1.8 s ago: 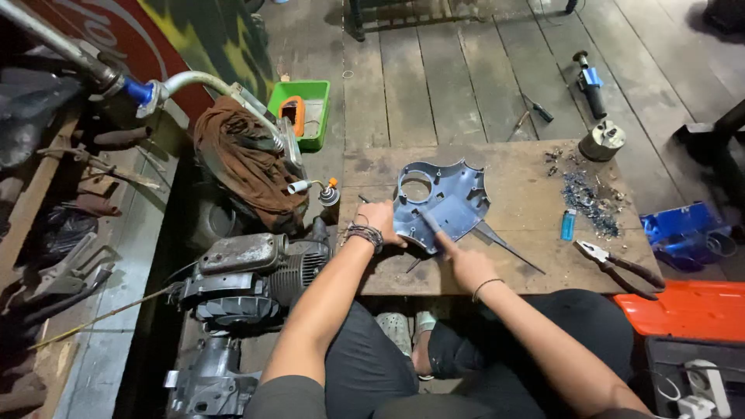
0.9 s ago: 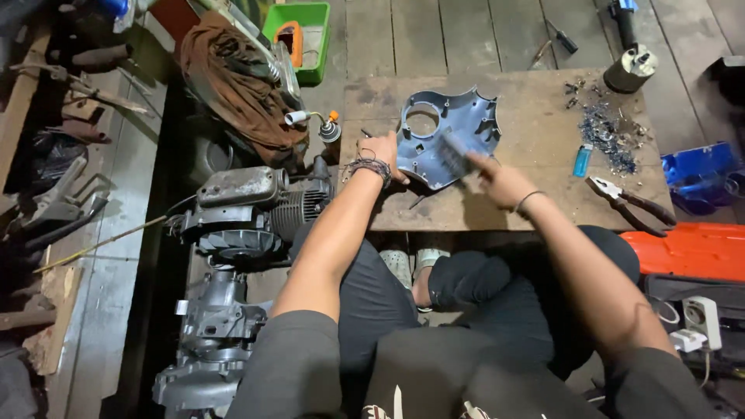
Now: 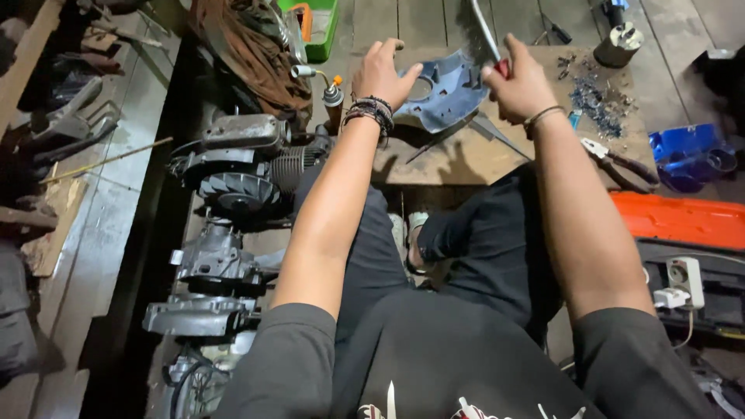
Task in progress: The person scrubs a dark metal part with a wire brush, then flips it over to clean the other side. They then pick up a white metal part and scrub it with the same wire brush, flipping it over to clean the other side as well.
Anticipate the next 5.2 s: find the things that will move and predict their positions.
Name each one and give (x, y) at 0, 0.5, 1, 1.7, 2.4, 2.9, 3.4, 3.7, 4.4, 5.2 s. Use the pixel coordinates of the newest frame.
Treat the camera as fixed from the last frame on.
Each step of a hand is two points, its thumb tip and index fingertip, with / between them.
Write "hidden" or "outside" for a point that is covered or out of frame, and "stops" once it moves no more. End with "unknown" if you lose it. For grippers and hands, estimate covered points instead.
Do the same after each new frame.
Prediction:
blue-gray handlebar cover: (439, 93) (448, 95) (452, 88) (445, 92) (450, 68) (446, 80) (445, 75) (445, 75) (447, 76) (451, 69)
wire brush with red handle: (491, 49) (534, 58) (535, 51) (535, 48) (437, 81) (456, 96) (467, 104) (453, 113) (467, 104) (498, 90)
left hand: (419, 64)/(402, 48) (435, 71)/(418, 59) (440, 62)/(428, 45) (429, 66)/(413, 54) (412, 117)/(390, 80) (409, 120)/(390, 95) (400, 115)/(390, 79) (400, 117)/(389, 80) (400, 119)/(392, 84) (421, 112)/(402, 80)
right hand: (484, 72)/(508, 35) (526, 78)/(530, 38) (524, 68)/(535, 29) (525, 63)/(539, 35) (450, 96)/(437, 82) (472, 108)/(461, 94) (482, 130)/(474, 107) (458, 131)/(465, 130) (468, 122)/(481, 127) (515, 102)/(518, 106)

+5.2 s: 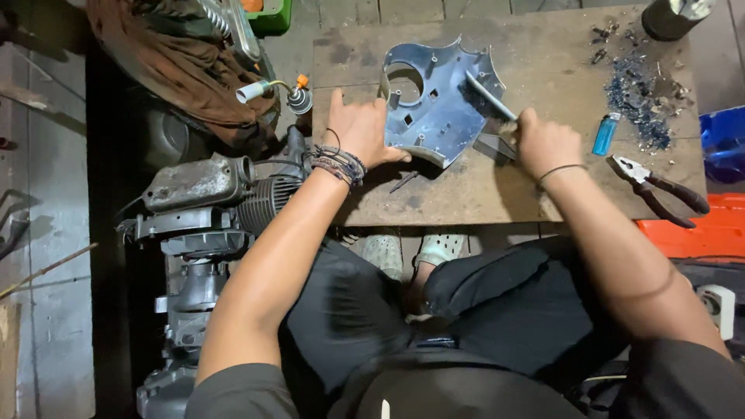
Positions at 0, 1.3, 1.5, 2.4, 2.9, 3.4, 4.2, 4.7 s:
wire brush with red handle: (503, 109) (471, 129) (467, 130) (454, 145) (485, 128) (499, 132) (506, 131) (472, 126)
left hand: (405, 159)/(377, 120) (398, 160)/(373, 121) (396, 162)/(373, 121) (395, 165)/(373, 123) (391, 163)/(368, 124) (393, 161)/(373, 120) (389, 158)/(371, 117) (424, 158)/(393, 77)
right hand: (526, 128)/(529, 131) (490, 146)/(492, 145) (473, 160)/(483, 154) (475, 168)/(476, 168) (501, 146)/(510, 141) (517, 149)/(527, 144) (524, 154)/(528, 148) (500, 161)/(476, 125)

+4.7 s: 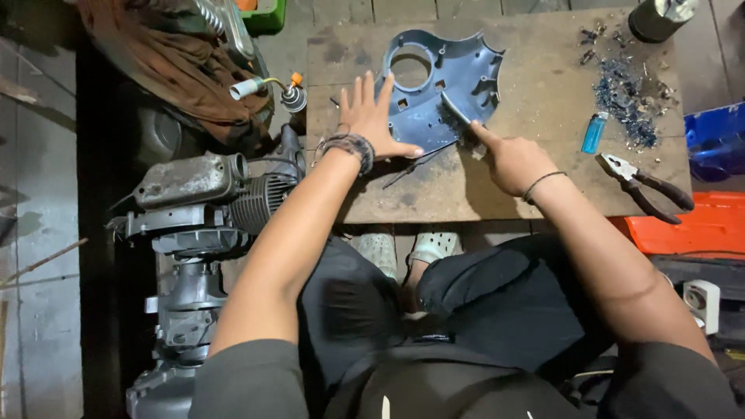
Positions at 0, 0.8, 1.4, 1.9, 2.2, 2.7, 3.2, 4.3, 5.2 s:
wire brush with red handle: (468, 123) (463, 126) (467, 123) (483, 140) (465, 117) (489, 134) (490, 126) (473, 107) (452, 132)
left hand: (421, 155)/(390, 74) (406, 165)/(396, 87) (420, 165)/(396, 86) (414, 164)/(395, 84) (416, 168)/(393, 86) (419, 168)/(393, 87) (419, 167)/(394, 86) (430, 170)/(394, 93) (419, 167)/(394, 89)
right hand: (496, 158)/(472, 122) (487, 162)/(468, 130) (484, 162)/(470, 130) (506, 169)/(483, 141) (479, 155)/(469, 126) (497, 165)/(499, 163) (506, 165)/(493, 131) (480, 147)/(473, 113) (476, 162)/(459, 137)

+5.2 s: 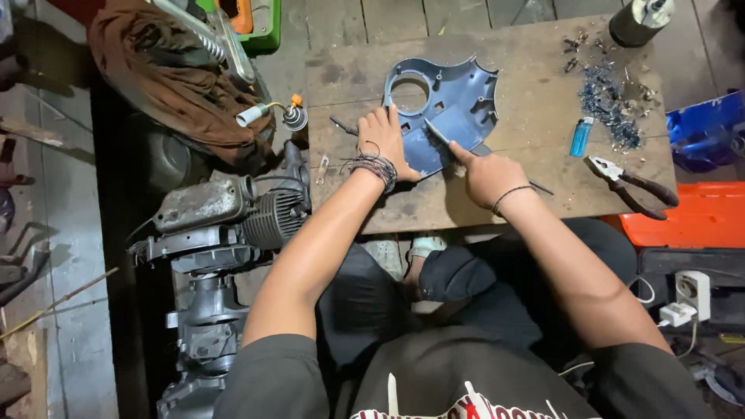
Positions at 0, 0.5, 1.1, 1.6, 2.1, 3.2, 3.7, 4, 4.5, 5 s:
wire brush with red handle: (447, 143) (446, 127) (481, 113) (450, 148) (482, 136) (431, 149) (411, 147) (412, 148) (410, 150) (429, 168)
left hand: (417, 177)/(390, 107) (419, 180)/(394, 106) (417, 178)/(391, 105) (416, 179)/(391, 102) (419, 177)/(387, 103) (414, 180)/(402, 96) (403, 182)/(382, 104) stops
right hand: (471, 170)/(454, 147) (468, 153)/(450, 131) (499, 142)/(482, 116) (474, 182)/(455, 155) (504, 178)/(487, 145) (445, 184)/(434, 156) (433, 179)/(414, 151) (430, 181)/(416, 152) (426, 183)/(412, 154) (449, 188)/(430, 165)

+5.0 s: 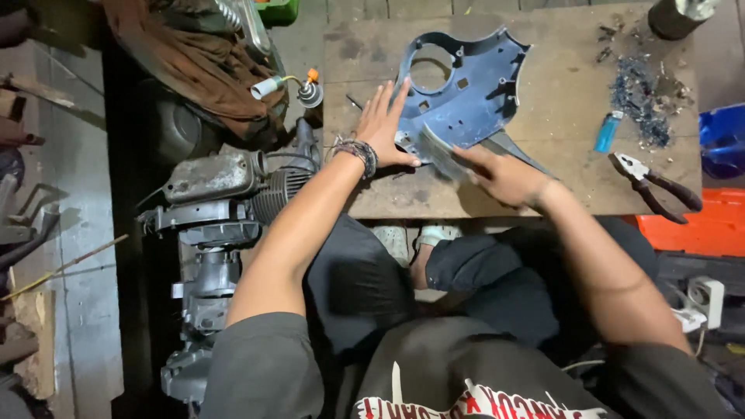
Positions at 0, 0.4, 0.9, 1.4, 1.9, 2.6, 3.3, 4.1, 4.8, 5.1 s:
blue-gray handlebar cover: (462, 92) (458, 93) (463, 92) (441, 81) (434, 82) (457, 75) (429, 79) (446, 79) (434, 99) (439, 98)
wire brush with red handle: (449, 151) (442, 146) (447, 148) (511, 109) (513, 111) (473, 135) (528, 116) (495, 115) (460, 132) (483, 122)
left hand: (418, 165)/(409, 81) (415, 166)/(402, 81) (423, 163)/(411, 79) (432, 128)/(386, 55) (394, 88)/(371, 98) (408, 68)/(367, 60) (392, 71)/(372, 82) (401, 69)/(400, 72) (382, 93)/(384, 90) (391, 97)/(388, 104)
right hand: (468, 173)/(450, 149) (463, 177)/(444, 146) (475, 174)/(449, 148) (513, 151)/(519, 108) (510, 149)/(523, 110) (481, 170)/(481, 134) (522, 146)/(539, 117) (520, 134)/(503, 114) (465, 182)/(463, 130) (500, 160)/(484, 127)

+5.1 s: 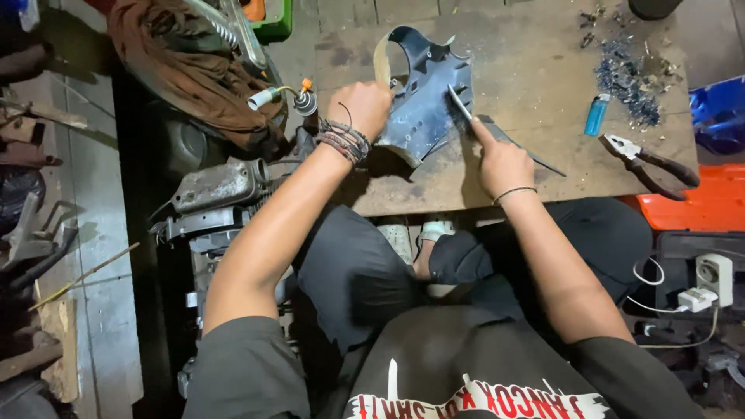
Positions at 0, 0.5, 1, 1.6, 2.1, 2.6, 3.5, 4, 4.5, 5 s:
blue-gray handlebar cover: (423, 95) (415, 100) (414, 106) (429, 100) (430, 97) (427, 100) (427, 98) (420, 102) (422, 100) (427, 61)
wire brush with red handle: (468, 115) (434, 112) (464, 132) (539, 36) (492, 84) (483, 127) (527, 87) (520, 94) (523, 92) (528, 93)
left hand: (376, 99)/(375, 105) (382, 102)/(379, 111) (372, 113)/(367, 117) (391, 112)/(392, 123) (399, 111)/(400, 118) (392, 102)/(389, 110) (380, 106)/(367, 125) (395, 80)/(373, 52) (406, 77)/(373, 80) (408, 30)/(377, 38)
right hand: (488, 151)/(470, 121) (443, 139)/(433, 113) (473, 165)/(461, 138) (555, 87)/(540, 40) (505, 109)/(502, 79) (506, 156)/(495, 131) (528, 125)/(538, 89) (521, 128)/(529, 94) (523, 126)/(532, 96) (529, 127)/(536, 99)

